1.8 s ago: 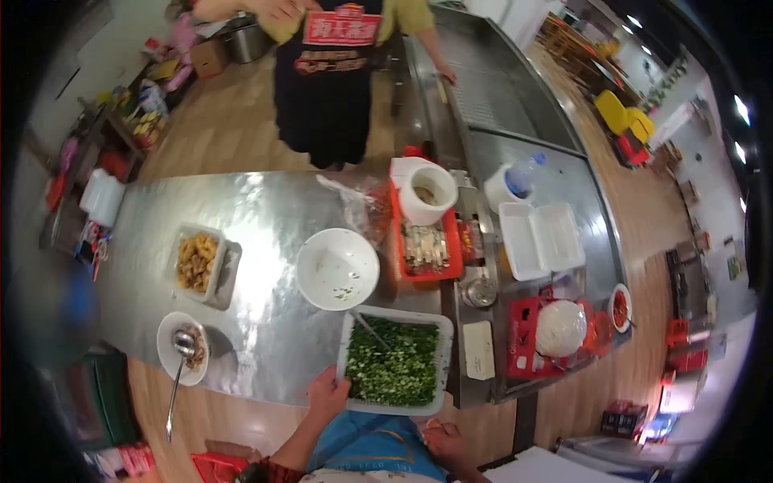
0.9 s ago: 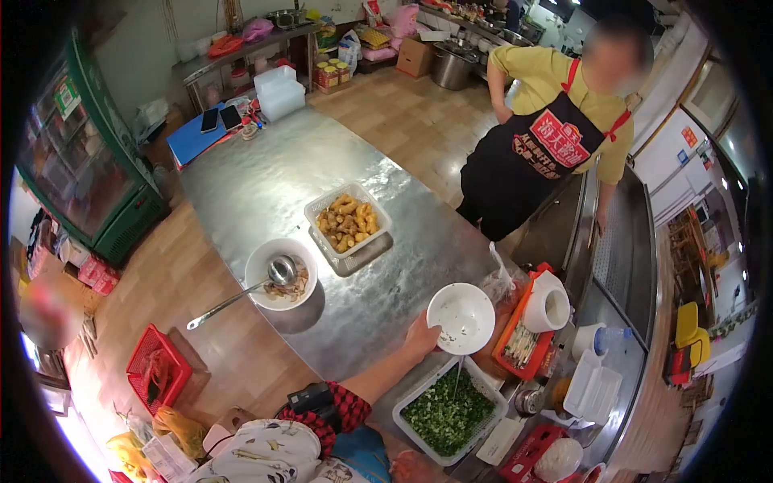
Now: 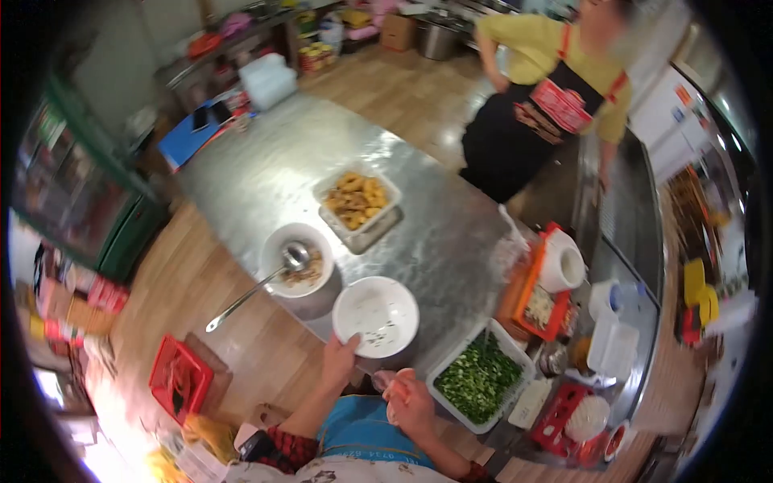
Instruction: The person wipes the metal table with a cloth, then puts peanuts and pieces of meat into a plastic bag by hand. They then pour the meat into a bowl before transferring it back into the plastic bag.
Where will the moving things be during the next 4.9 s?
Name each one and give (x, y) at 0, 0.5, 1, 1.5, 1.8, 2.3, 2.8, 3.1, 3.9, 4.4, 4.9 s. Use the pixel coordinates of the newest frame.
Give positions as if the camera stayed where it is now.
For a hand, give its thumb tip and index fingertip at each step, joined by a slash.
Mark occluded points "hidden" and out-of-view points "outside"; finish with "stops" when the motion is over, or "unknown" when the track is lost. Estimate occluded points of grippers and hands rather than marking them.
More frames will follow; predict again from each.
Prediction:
pink-orange cloth: (394, 386) (398, 362) (403, 357) stops
clear plastic bag: hidden hidden hidden hidden hidden (390, 309) (405, 310) (392, 308) (378, 332) (358, 364) (307, 415)
left hand: (357, 337)/(352, 323) (257, 328)/(245, 310) (252, 360)/(254, 358) (298, 426)/(299, 424) (307, 434)/(307, 432) (313, 424)/(315, 421) (315, 409)/(315, 406) (322, 410)/(322, 408) (376, 351)/(377, 344) (347, 367)/(346, 362) (295, 407)/(302, 399)
right hand: (390, 396)/(394, 381) (390, 353)/(412, 329) (339, 397)/(345, 399) (369, 407)/(372, 408) (384, 376)/(388, 373) (388, 299)/(394, 300) (398, 293)/(402, 287) (393, 310)/(395, 309) (384, 325)/(392, 328) (385, 319)/(401, 316) (319, 411)/(318, 408)

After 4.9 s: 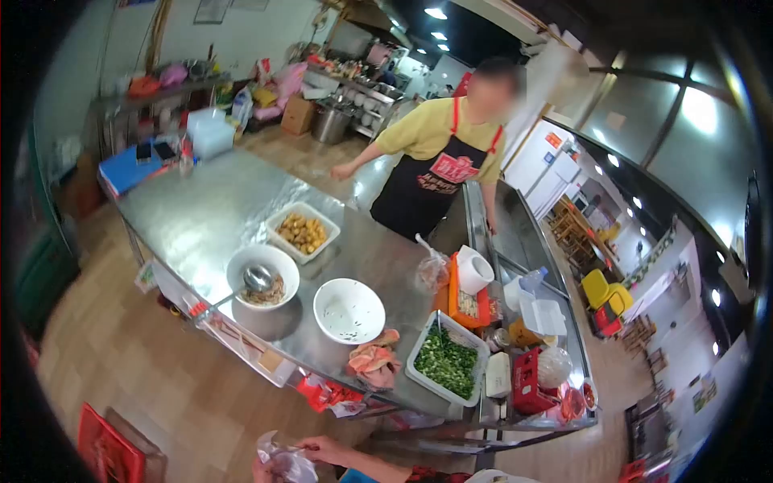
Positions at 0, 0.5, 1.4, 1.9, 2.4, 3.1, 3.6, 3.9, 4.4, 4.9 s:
white bowl with scallion bits: (349, 312) (349, 312) (349, 312) (349, 312) (349, 312) (388, 266) (389, 260) stops
clear plastic bag: (287, 461) (333, 453) (384, 385) (363, 391) (320, 384) (363, 338) (354, 295) (366, 290) (392, 275) (373, 263)
left hand: (272, 454)/(275, 446) (285, 450)/(289, 430) (381, 425)/(375, 421) (301, 402)/(313, 406) (261, 359)/(261, 368) (300, 303)/(302, 311) (334, 280)/(324, 272) (325, 319)/(309, 303) (369, 281)/(363, 283) (360, 279)/(355, 267)
right hand: (301, 451)/(297, 451) (426, 410)/(398, 406) (403, 414)/(406, 410) (402, 378)/(403, 382) (391, 302)/(397, 297) (406, 275)/(406, 287) (371, 290)/(365, 272) (389, 269)/(383, 266) (424, 250)/(418, 251) (416, 288)/(407, 286)

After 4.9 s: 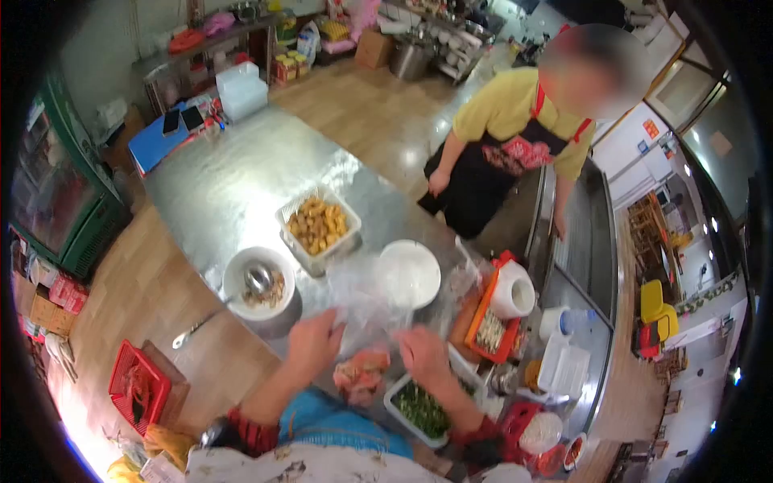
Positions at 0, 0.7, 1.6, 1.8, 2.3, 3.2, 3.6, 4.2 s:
white bowl with blue flower pattern: (258, 284) (258, 284) (258, 284) (258, 284) (258, 284) (326, 324) (317, 372) (323, 358)
metal ladle: (231, 299) (231, 299) (363, 306) (408, 311) (416, 303) stops
clear plastic bag: (365, 302) (259, 404) (258, 374) (284, 373) (248, 363) (206, 290) (320, 288) (310, 291)
pieces of meat: (266, 291) (266, 291) (266, 291) (266, 291) (266, 291) (329, 321) (313, 375) (321, 360)
left hand: (341, 323)/(341, 306) (220, 414)/(221, 405) (211, 372)/(216, 375) (227, 366)/(232, 371) (193, 356)/(202, 357) (191, 313)/(186, 294) (266, 353)/(281, 338) (279, 340)/(273, 319)
right hand: (408, 340)/(400, 334) (261, 344)/(251, 348) (359, 356)/(351, 357) (409, 340)/(402, 342) (411, 343)/(391, 338) (346, 353)/(352, 340) (338, 400)/(333, 382) (329, 388)/(329, 374)

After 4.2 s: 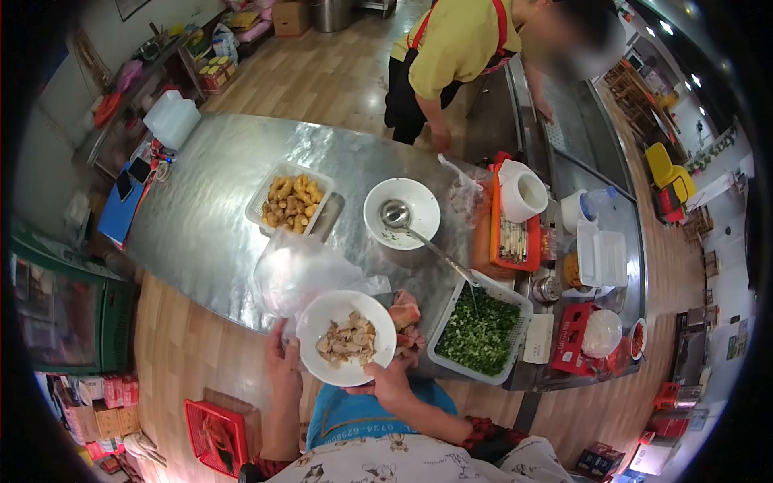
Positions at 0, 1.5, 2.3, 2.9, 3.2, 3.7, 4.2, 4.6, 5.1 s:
white bowl with blue flower pattern: (345, 338) (377, 336) (401, 330) (379, 324) (379, 315) (383, 313) (389, 331) (396, 322) (398, 307)
clear plastic bag: (304, 275) (382, 285) (388, 300) (369, 302) (367, 296) (374, 293) (377, 305) (376, 307) (381, 313)
pieces of meat: (347, 341) (383, 350) (402, 330) (377, 307) (371, 299) (374, 299) (369, 320) (367, 320) hidden
left hand: (294, 340)/(282, 320) (333, 332)/(352, 331) (370, 338)/(396, 348) (354, 343)/(379, 350) (354, 347)/(375, 351) (361, 348)/(383, 356) (366, 357)/(382, 355) (378, 356)/(387, 350) (373, 353)/(386, 360)
right hand: (364, 366)/(361, 351) (421, 332)/(417, 322) (445, 290)/(435, 305) (425, 287)/(421, 300) (427, 285)/(423, 302) (432, 285)/(425, 301) (429, 296)/(440, 288) (404, 345)/(444, 315) (433, 334)/(456, 293)

